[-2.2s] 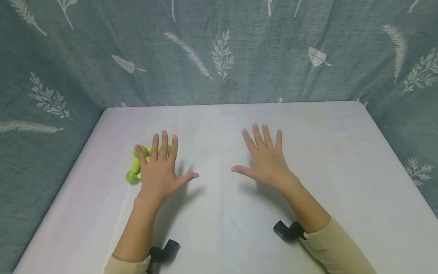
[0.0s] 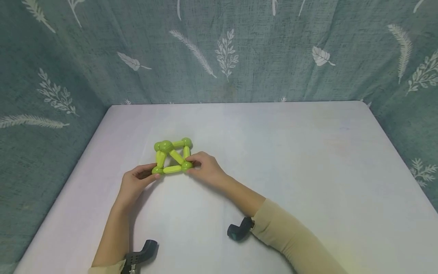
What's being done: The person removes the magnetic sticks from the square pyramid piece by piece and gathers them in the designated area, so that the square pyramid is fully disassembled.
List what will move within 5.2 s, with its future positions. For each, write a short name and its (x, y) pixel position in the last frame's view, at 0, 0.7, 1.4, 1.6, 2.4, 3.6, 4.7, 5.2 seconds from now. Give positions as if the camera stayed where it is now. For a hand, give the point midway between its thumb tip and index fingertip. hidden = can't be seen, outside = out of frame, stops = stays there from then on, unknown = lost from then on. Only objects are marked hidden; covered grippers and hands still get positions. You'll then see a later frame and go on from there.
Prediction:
green magnetic stick-and-ball frame: (172, 157) (204, 154) (224, 154) (228, 155) (253, 171) (261, 171) (265, 174) (267, 175)
green magnetic ball: (166, 146) (198, 143) (218, 144) (221, 147) (251, 164) (253, 169) stops
lime green magnetic stick: (162, 159) (193, 156) (211, 156) (214, 159) (242, 177) hidden (260, 186) (260, 187)
red magnetic stick: hidden (191, 143) (210, 143) (213, 146) (241, 162) hidden hidden hidden
lime green magnetic stick: (177, 144) (208, 142) (227, 144) (230, 145) (259, 162) hidden hidden hidden
left hand: (154, 169) (183, 166) (201, 167) (205, 170) (228, 188) (252, 172) stops
right hand: (181, 166) (210, 164) (227, 166) (232, 169) (257, 181) (253, 179) (256, 171) (254, 173)

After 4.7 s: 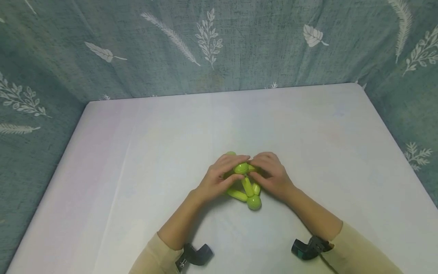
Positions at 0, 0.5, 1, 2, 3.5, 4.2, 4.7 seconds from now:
green magnetic stick-and-ball frame: (246, 183) (247, 183) (247, 181) (246, 180) (245, 173) (246, 165) (247, 163)
green magnetic ball: (242, 168) (242, 170) (237, 168) (233, 164) (212, 145) (184, 136) (186, 128)
lime green magnetic stick: (248, 186) (247, 187) (250, 185) (250, 182) (246, 178) (253, 170) (254, 167)
left hand: (240, 169) (239, 170) (235, 169) (231, 164) (212, 146) (181, 133) (182, 126)
right hand: (244, 169) (243, 169) (244, 168) (243, 184) (241, 182) (246, 172) (249, 171)

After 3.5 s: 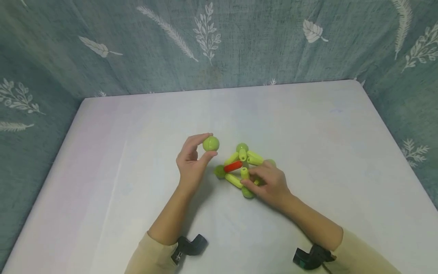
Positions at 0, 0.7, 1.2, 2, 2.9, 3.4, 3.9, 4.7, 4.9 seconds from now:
green magnetic stick-and-ball frame: (244, 170) (245, 163) (246, 161) (247, 160) (246, 160) (240, 163) stops
green magnetic ball: (211, 144) (182, 134) (184, 125) (185, 113) stops
lime green magnetic stick: (245, 176) (251, 167) (252, 165) (253, 165) (252, 164) (239, 168) (239, 170) stops
red magnetic stick: (233, 167) (236, 164) (237, 162) (237, 162) (236, 161) (225, 161) (227, 159) (230, 156) (230, 156)
lime green magnetic stick: (243, 155) (240, 150) (240, 147) (240, 148) (240, 148) (231, 149) stops
left hand: (210, 144) (179, 131) (180, 123) (181, 110) (193, 130) (228, 160) (234, 168) (233, 173) (232, 173)
right hand: (240, 180) (245, 169) (248, 168) (248, 168) (247, 169) (239, 180) stops

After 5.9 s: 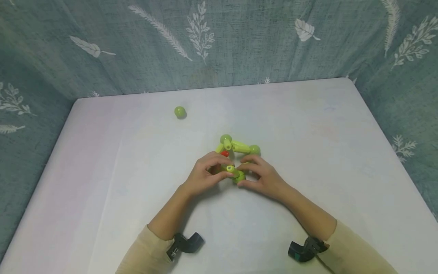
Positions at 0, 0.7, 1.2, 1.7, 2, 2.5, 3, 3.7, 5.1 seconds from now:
lime green magnetic stick: (232, 170) (231, 171) (232, 171) (236, 169) (238, 168) (216, 148) (200, 138) (184, 140) (181, 132)
left hand: (226, 172) (226, 171) (226, 171) (231, 171) (232, 169) (211, 148) (198, 139) (181, 141) (199, 147)

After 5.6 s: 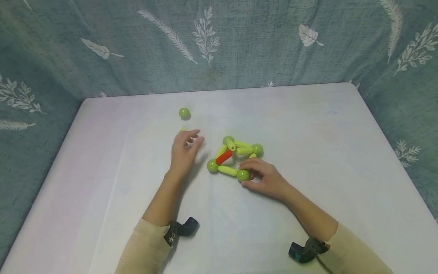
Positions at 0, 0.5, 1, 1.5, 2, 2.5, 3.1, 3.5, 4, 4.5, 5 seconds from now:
red magnetic stick: (224, 157) (224, 157) (224, 157) (225, 158) (222, 159) (218, 155) (168, 134) (171, 136) stops
left hand: (198, 138) (186, 131) (199, 148) (220, 163) (218, 163) (214, 158) (164, 136) (166, 138) (168, 139) (219, 140) (225, 143)

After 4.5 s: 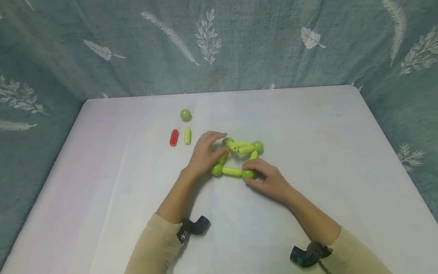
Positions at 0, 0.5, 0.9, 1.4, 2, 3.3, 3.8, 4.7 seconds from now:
green magnetic stick-and-ball frame: (237, 159) (237, 160) (237, 161) (236, 161) (236, 161) (234, 178) (230, 179) (248, 180)
lime green magnetic stick: (233, 146) (229, 143) (219, 129) (166, 136) stops
left hand: (220, 142) (226, 145) (217, 134) (164, 132) (162, 136) (234, 156) (222, 159) (227, 164)
right hand: (238, 176) (238, 176) (239, 176) (238, 176) (239, 176) (241, 186) (240, 172) (247, 160)

